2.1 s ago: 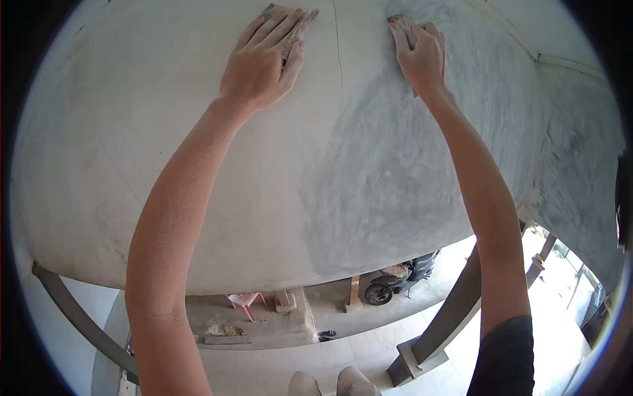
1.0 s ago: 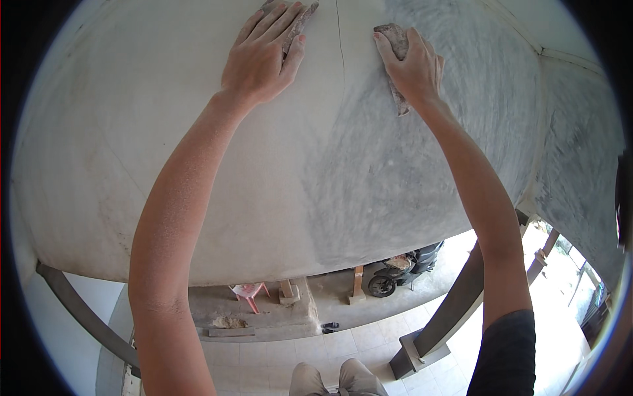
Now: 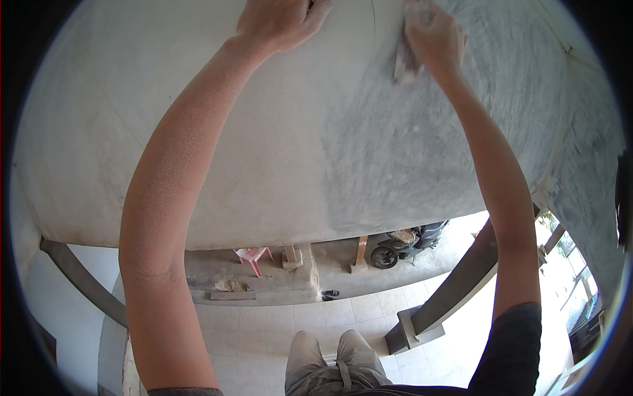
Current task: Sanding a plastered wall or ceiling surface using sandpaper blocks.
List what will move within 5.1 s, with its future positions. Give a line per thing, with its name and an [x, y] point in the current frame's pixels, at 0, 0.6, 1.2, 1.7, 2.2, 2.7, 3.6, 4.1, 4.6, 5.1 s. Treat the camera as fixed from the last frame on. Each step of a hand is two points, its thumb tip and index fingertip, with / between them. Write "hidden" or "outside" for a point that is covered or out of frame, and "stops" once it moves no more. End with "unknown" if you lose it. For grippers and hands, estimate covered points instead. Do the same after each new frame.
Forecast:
folded rectangular sandpaper pad: [310, 4] outside outside outside outside [299, 3] [374, 10] [349, 34] [332, 68] [314, 81]
long folded sandpaper strip: [408, 42] [408, 50] [390, 55] [415, 39] [402, 52] [377, 88] [452, 99] [457, 115] [455, 121] [454, 128]
right hand: [407, 13]/[420, 9] [415, 10]/[420, 21] [399, 12]/[407, 30] [403, 15]/[408, 28] [381, 22]/[393, 27] [347, 53]/[368, 60] [459, 68]/[455, 82] [464, 86]/[464, 106] [461, 94]/[462, 107] [461, 100]/[460, 120]

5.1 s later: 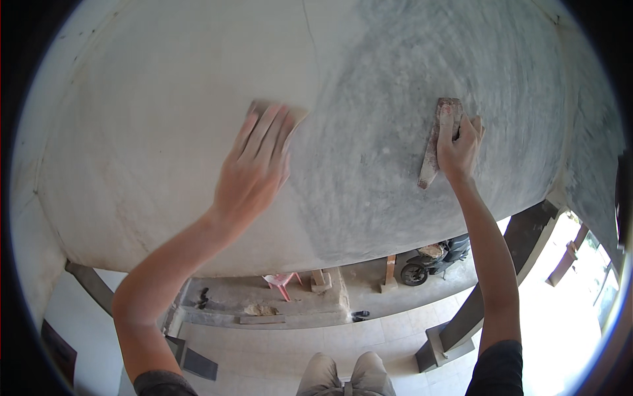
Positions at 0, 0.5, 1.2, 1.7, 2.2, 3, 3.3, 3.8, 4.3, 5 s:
folded rectangular sandpaper pad: [275, 124] [316, 49] [336, 70] [246, 25] [246, 28] [245, 32] [246, 32] [253, 31] stops
long folded sandpaper strip: [439, 142] [442, 144] [435, 104] [393, 56] [366, 57] [344, 64] [340, 73] [346, 73] [383, 19] [362, 58]
left hand: [287, 147]/[290, 116] [329, 78]/[331, 50] [352, 102]/[352, 71] [266, 42]/[261, 4] unknown
right hand: [442, 109]/[446, 132] [438, 116]/[449, 116] [428, 104]/[428, 88] [351, 69]/[328, 59] [334, 75]/[336, 58] [306, 123]/[314, 103] [302, 124]/[317, 109] [311, 107]/[313, 91] [337, 45]/[337, 33] [318, 94]/[327, 85]

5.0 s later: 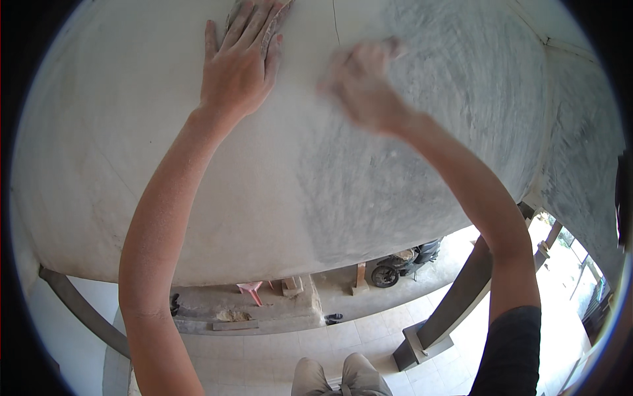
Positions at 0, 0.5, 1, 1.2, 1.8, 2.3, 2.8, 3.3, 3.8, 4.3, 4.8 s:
folded rectangular sandpaper pad: [258, 21] [266, 20] [258, 31] [264, 24] [259, 29] [247, 38] [248, 40] [248, 40] [247, 44] [251, 41] [250, 37]
long folded sandpaper strip: [371, 59] [401, 43] [385, 72] [405, 50] [399, 45] [388, 51] [398, 52] [433, 43] [429, 55] [402, 62] [419, 35]
left hand: [273, 40]/[277, 1] [281, 38]/[283, 0] [275, 46]/[284, 11] [280, 45]/[289, 9] [273, 54]/[283, 17] [258, 63]/[269, 27] [260, 66]/[272, 29] [259, 68]/[274, 31] [260, 71]/[275, 34] [262, 69]/[275, 33] [264, 65]/[277, 28]
right hand: [321, 92]/[332, 84] [355, 75]/[352, 74] [340, 100]/[350, 94] [360, 69]/[358, 60] [359, 41]/[358, 39] [348, 62]/[357, 59] [361, 54]/[371, 53] [390, 37]/[396, 39] [396, 49]/[406, 53] [368, 73]/[376, 70] [392, 31]/[390, 27]

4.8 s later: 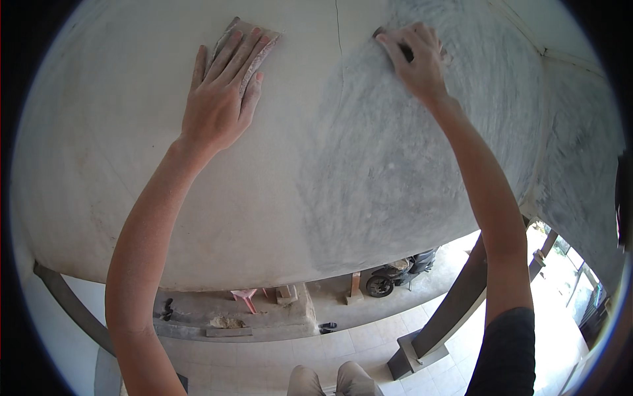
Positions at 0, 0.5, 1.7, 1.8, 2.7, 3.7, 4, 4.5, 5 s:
folded rectangular sandpaper pad: [242, 48] [241, 57] [236, 75] [243, 74] [236, 71] [331, 194] [309, 130] [340, 128] [356, 300]
long folded sandpaper strip: [409, 46] [398, 54] [358, 104] [356, 121] [371, 120] [410, 193] [430, 203] [427, 245] [447, 346]
left hand: [256, 75]/[268, 39] [249, 85]/[263, 49] [249, 103]/[259, 63] [253, 102]/[266, 64] [247, 102]/[262, 62] [332, 216]/[343, 182] [325, 165]/[330, 122] [357, 159]/[357, 117] [356, 316]/[369, 298]
right hand: [383, 42]/[382, 38] [360, 70]/[361, 68] [319, 141]/[319, 142] [323, 140]/[324, 139] [337, 144]/[340, 147] [380, 207]/[385, 206] [404, 210]/[411, 207] [410, 249]/[415, 245] [438, 346]/[439, 346]

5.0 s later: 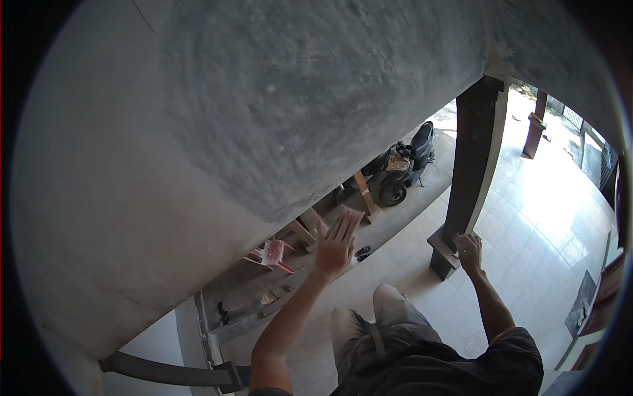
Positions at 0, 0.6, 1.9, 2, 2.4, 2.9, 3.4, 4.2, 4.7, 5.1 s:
folded rectangular sandpaper pad: [344, 223] hidden [312, 366] [311, 368] [317, 378] [318, 375] stops
long folded sandpaper strip: [466, 239] [486, 297] [277, 324] [280, 328] [293, 347] [304, 366] [312, 371] [304, 353] [308, 366] [306, 355]
left hand: [353, 239]/[356, 215] [295, 383]/[292, 386] [298, 377]/[306, 366] [298, 377]/[304, 365] [304, 386]/[310, 371] [304, 382]/[311, 365] [302, 380]/[308, 362] [305, 383]/[310, 367] stops
right hand: [456, 240]/[458, 241] [484, 292]/[484, 300] [300, 339]/[296, 338] [301, 344]/[296, 343] [313, 354]/[310, 350] [319, 365]/[304, 351] [325, 364]/[312, 361] [322, 358]/[310, 354] stops

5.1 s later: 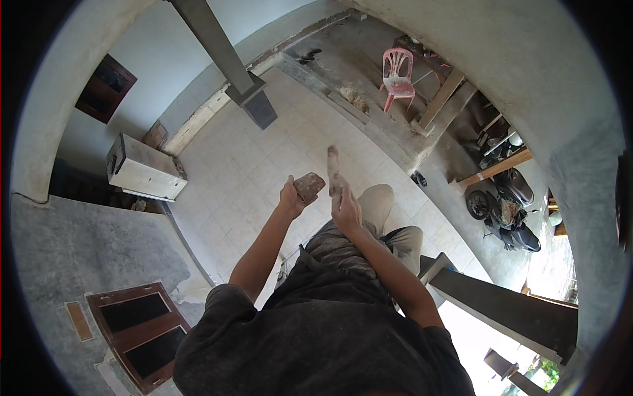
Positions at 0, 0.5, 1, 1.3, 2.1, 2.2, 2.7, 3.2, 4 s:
folded rectangular sandpaper pad: [309, 185] [314, 188] [308, 185] [307, 188] [307, 183] [308, 181] [315, 178] [352, 177] [425, 178]
long folded sandpaper strip: [334, 174] [320, 184] [318, 185] [314, 191] [326, 189] [329, 187] [335, 182] [393, 195] [551, 240]
left hand: [292, 174]/[312, 176] [296, 175]/[316, 176] [293, 173]/[311, 173] [296, 174]/[313, 174] [320, 184]/[322, 180] [322, 182]/[325, 178] [321, 175]/[326, 174] [348, 170]/[347, 158] [426, 171]/[424, 162]
right hand: [337, 195]/[339, 179] [336, 201]/[334, 189] [331, 206]/[329, 193] [328, 206]/[326, 192] [337, 193]/[344, 182] [342, 191]/[350, 180] [332, 194]/[336, 176] [373, 176]/[384, 145] [529, 272]/[557, 235]

